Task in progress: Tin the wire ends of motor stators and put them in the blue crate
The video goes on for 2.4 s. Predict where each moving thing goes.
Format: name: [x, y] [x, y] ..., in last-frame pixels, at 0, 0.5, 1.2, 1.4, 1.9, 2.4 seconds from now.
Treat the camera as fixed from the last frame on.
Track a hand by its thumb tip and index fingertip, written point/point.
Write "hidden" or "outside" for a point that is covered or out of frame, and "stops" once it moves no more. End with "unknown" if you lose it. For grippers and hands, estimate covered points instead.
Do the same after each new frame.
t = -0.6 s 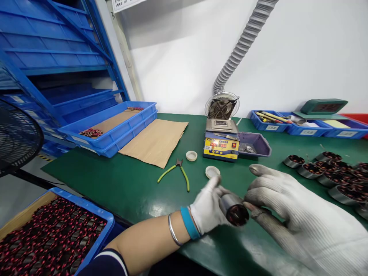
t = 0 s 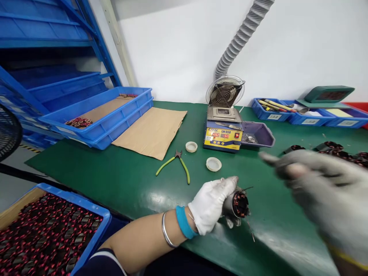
steel motor stator with copper windings: [236, 204] [221, 183] [252, 195] [249, 177] [234, 162] [235, 160]
left hand: [239, 172]/[241, 194] [208, 162]/[217, 168] [224, 168]/[231, 176] [276, 230]/[253, 227] outside/[273, 250] outside/[273, 253]
right hand: [281, 164]/[283, 169] [211, 187]/[211, 168] [242, 198]/[237, 191] [239, 181]/[239, 170] [222, 165]/[229, 159] [230, 165]/[227, 153]

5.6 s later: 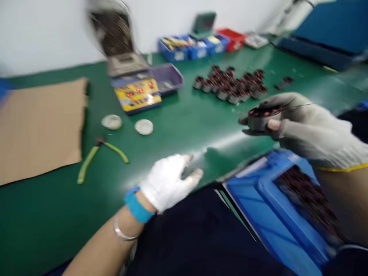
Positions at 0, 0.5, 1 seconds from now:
steel motor stator with copper windings: [264, 120] [338, 255] hidden
left hand: [200, 172]/[192, 163] [199, 180]/[190, 166] [202, 177]/[196, 166]
right hand: [267, 125]/[261, 107] [316, 243]/[328, 258] [279, 161]/[290, 152]

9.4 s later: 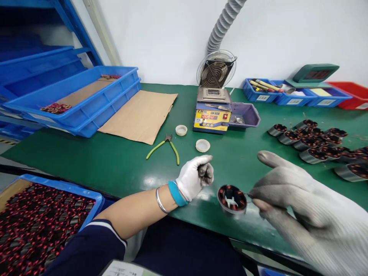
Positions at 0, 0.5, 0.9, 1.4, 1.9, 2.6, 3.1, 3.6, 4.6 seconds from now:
steel motor stator with copper windings: [232, 200] [235, 194] [229, 187] [215, 170] [235, 181] [232, 183] [237, 176] [218, 148] [227, 129]
left hand: [218, 157]/[210, 172] [225, 164]/[229, 181] [211, 150]/[222, 173] [205, 151]/[225, 162] [229, 165]/[226, 161] [207, 144]/[205, 152] [217, 156]/[209, 169] [254, 234]/[244, 222] [259, 238]/[243, 219]

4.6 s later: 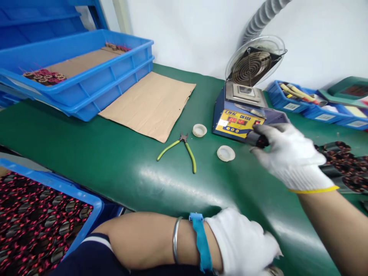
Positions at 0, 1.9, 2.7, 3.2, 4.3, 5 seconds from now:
steel motor stator with copper windings: [258, 139] outside hidden hidden hidden hidden
steel motor stator with copper windings: hidden [350, 183] [350, 183] [338, 193] [271, 221] [272, 217]
left hand: outside/[267, 249] [256, 244]/[243, 215] [260, 246]/[248, 225] [269, 239]/[255, 219] [264, 184]/[273, 205] [291, 198]/[282, 210]
right hand: [248, 142]/[255, 125] outside outside [321, 189]/[330, 194] [317, 223]/[316, 217] [318, 210]/[314, 211]

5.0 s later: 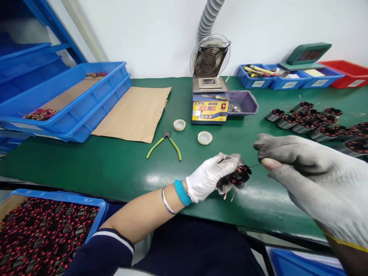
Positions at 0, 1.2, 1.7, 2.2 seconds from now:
steel motor stator with copper windings: [237, 174] [230, 167] [227, 167] [232, 179]
left hand: [241, 154]/[244, 167] [211, 146]/[215, 158] [210, 145]/[219, 152] [235, 158]/[241, 171]
right hand: [258, 156]/[260, 159] [251, 175]/[255, 173] [250, 163]/[255, 164] [258, 152]/[257, 150]

